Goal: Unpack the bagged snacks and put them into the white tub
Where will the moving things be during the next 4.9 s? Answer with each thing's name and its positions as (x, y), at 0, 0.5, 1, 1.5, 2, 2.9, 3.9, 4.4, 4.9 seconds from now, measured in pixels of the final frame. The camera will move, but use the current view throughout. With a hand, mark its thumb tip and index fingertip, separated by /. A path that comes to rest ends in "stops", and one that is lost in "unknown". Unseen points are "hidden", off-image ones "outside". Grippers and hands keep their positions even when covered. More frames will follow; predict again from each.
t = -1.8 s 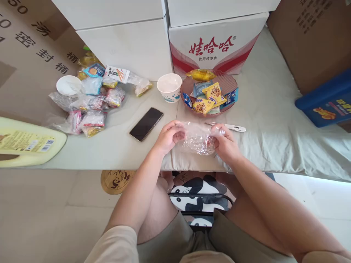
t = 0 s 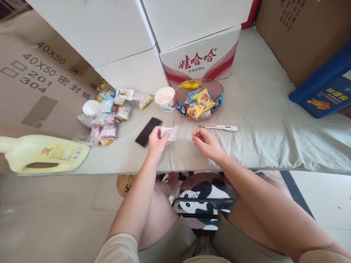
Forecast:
clear plastic bag: (170, 134) (167, 92) hidden hidden hidden hidden hidden hidden hidden
clear plastic bag: (142, 99) (143, 99) (143, 99) (144, 99) (143, 96) (176, 136) (174, 133) (186, 137) (178, 134)
yellow snack packet: (145, 102) (145, 102) (145, 102) (145, 101) (144, 97) (175, 138) (173, 132) (187, 137) (175, 132)
white utility knife: (221, 128) (221, 128) (221, 128) (221, 128) (221, 128) (221, 128) (204, 130) (193, 134) (189, 129)
left hand: (171, 133)/(165, 133) (164, 92)/(165, 89) (169, 94)/(170, 91) (146, 106)/(144, 101) (147, 100)/(144, 97) (169, 137)/(168, 131) (168, 129)/(166, 128) (191, 152)/(185, 125) (175, 133)/(168, 122)
right hand: (193, 139)/(193, 137) (194, 138)/(193, 139) (183, 135)/(182, 136) (175, 146)/(173, 147) (176, 143)/(174, 143) (180, 144)/(180, 131) (209, 137)/(209, 135) (190, 137)/(196, 136) (199, 135)/(197, 136)

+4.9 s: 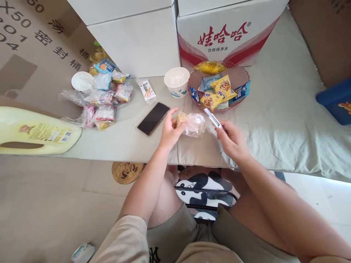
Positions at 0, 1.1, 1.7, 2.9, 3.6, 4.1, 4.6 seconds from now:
clear plastic bag: (192, 124) (194, 126) (201, 126) (194, 128) (199, 152) (198, 125) (211, 125)
yellow snack packet: (186, 121) (194, 125) (207, 125) (230, 119) (238, 100) stops
white utility knife: (214, 121) (243, 124) stops
left hand: (188, 122)/(180, 109) (181, 117)/(178, 117) (183, 125)/(185, 126) (171, 117)/(168, 126) (194, 148)/(183, 141) (174, 115)/(170, 117) (170, 126)/(166, 125)
right hand: (217, 128)/(213, 129) (216, 128)/(218, 130) (222, 130)/(219, 131) (222, 123)/(221, 124) (213, 142)/(211, 136) (222, 125)/(226, 121) (239, 121)/(242, 122)

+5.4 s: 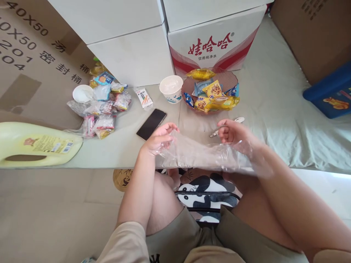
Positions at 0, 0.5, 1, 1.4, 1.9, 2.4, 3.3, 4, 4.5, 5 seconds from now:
clear plastic bag: (208, 155) (201, 145) (198, 138) (200, 137) (199, 145) (199, 150) (196, 154) (195, 157) stops
left hand: (175, 138)/(175, 129) (162, 118)/(180, 117) (191, 131)/(189, 129) (188, 133)/(187, 128) (188, 131)/(186, 133) (192, 133)/(188, 135) (194, 134)/(190, 136) (196, 136)/(191, 137) stops
right hand: (223, 121)/(217, 127) (203, 142)/(203, 145) (205, 131)/(205, 130) (208, 130)/(208, 131) (209, 127)/(207, 134) (207, 129)/(205, 129) (202, 140)/(200, 140) (202, 143)/(199, 144) (201, 145)/(198, 145) (201, 147)/(197, 146)

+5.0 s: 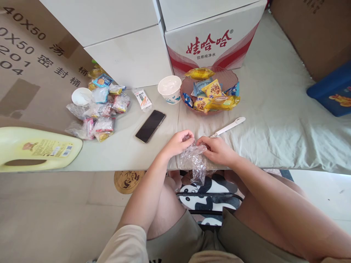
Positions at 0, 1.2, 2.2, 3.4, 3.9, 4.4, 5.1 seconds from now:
clear plastic bag: (195, 159) (199, 143) (196, 143) (197, 140) (155, 86) hidden hidden
paper cup with teal print: (170, 89) (170, 89) (170, 89) (170, 89) (170, 89) (167, 79) (161, 59)
left hand: (196, 140)/(193, 141) (189, 134)/(185, 124) (190, 136)/(188, 129) (197, 136)/(195, 127) (156, 86)/(151, 87) unknown
right hand: (201, 149)/(198, 148) (208, 132)/(215, 119) (207, 131)/(208, 132) (204, 133)/(198, 134) (190, 139)/(189, 146) (184, 136)/(182, 142) (196, 133)/(193, 141)

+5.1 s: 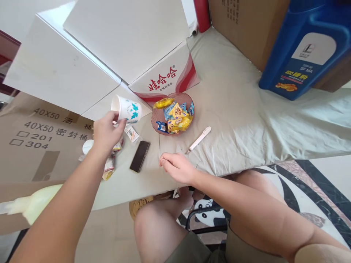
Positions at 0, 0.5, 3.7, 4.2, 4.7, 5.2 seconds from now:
paper cup with teal print: (127, 110) (223, 89) (223, 53) stops
white snack packet: (132, 133) (132, 133) (126, 140) (175, 155) (173, 154) (179, 155)
clear plastic bag: (131, 132) (131, 132) (125, 140) (176, 159) (173, 157) (186, 158)
left hand: (127, 120)/(124, 118) (226, 96)/(228, 92) unknown
right hand: (161, 162)/(160, 169) (192, 151)/(192, 161) (124, 148)/(126, 141) (167, 163)/(164, 162) (183, 162)/(177, 157) (181, 162)/(182, 165)

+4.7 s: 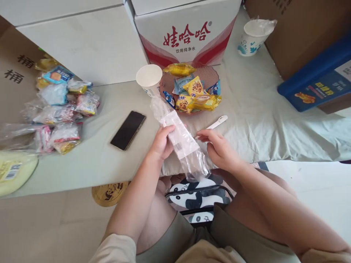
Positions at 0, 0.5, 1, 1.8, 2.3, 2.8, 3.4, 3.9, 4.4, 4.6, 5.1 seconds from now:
white utility knife: (216, 124) (216, 124) (216, 124) (195, 136) (202, 129) (218, 134) stops
white snack packet: (180, 135) (188, 137) (184, 132) (185, 133) (190, 141) (189, 147) (183, 141) (184, 142) (188, 153) (186, 151) (176, 143)
clear plastic bag: (180, 139) (196, 142) (189, 138) (187, 134) (190, 141) (187, 145) (177, 135) (178, 136) (174, 129) (171, 125) (159, 132)
left hand: (178, 126)/(179, 124) (186, 133)/(186, 126) (192, 141)/(186, 136) (187, 133)/(175, 127) (182, 136)/(181, 131) (173, 132)/(172, 133) (158, 124)/(155, 128) (157, 121)/(152, 134) (141, 117)/(144, 137) (137, 114)/(141, 135) (132, 116)/(133, 133)
right hand: (201, 145)/(192, 138) (198, 145)/(196, 148) (193, 146)/(196, 143) (198, 141)/(195, 145) (203, 133)/(195, 123) (198, 148)/(192, 131) (191, 156)/(191, 149) (214, 131)/(210, 128) (186, 148)/(185, 137) (186, 142)/(188, 140) (181, 132)/(172, 139)

